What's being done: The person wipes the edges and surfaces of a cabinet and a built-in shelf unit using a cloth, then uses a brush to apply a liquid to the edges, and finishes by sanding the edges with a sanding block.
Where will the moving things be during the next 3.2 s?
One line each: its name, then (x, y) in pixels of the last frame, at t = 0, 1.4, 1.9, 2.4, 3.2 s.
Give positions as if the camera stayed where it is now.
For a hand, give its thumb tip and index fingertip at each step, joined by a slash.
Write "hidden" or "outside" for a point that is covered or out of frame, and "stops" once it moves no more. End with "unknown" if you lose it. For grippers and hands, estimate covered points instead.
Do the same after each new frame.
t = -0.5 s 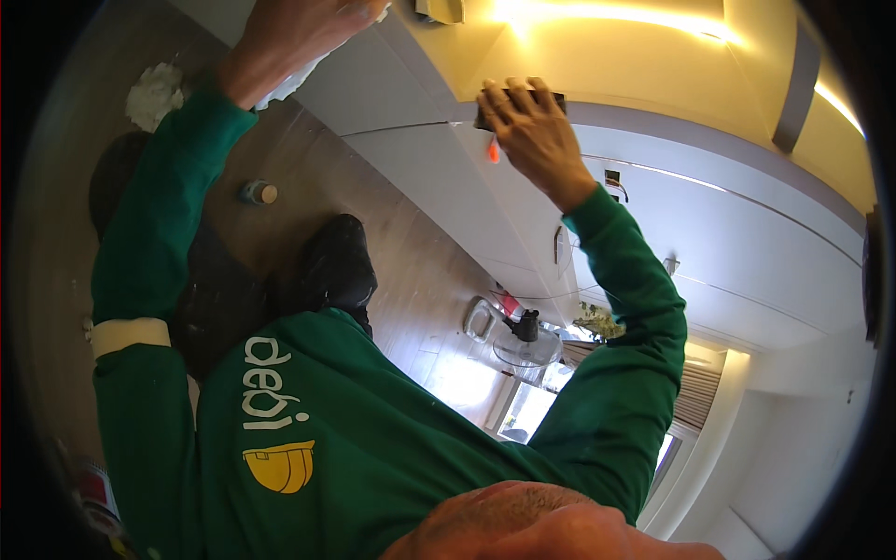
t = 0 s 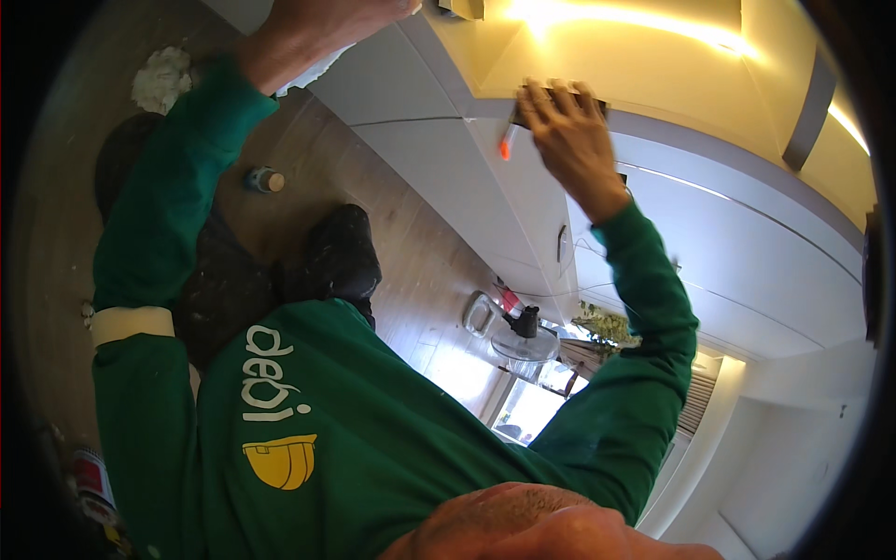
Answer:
black sanding block: (563, 111) (652, 178) (605, 171) (314, 210) (429, 114)
thin long-handled brush: hidden outside outside (247, 105) (448, 46)
white wiping cloth: (315, 70) (306, 39) (299, 48) (261, 273) (104, 242)
left hand: outside outside outside (274, 169)/(267, 180) (173, 267)/(169, 220)
right hand: (541, 118)/(527, 88) (655, 202)/(696, 131) (598, 185)/(627, 124) (285, 237)/(297, 184) (425, 95)/(436, 72)

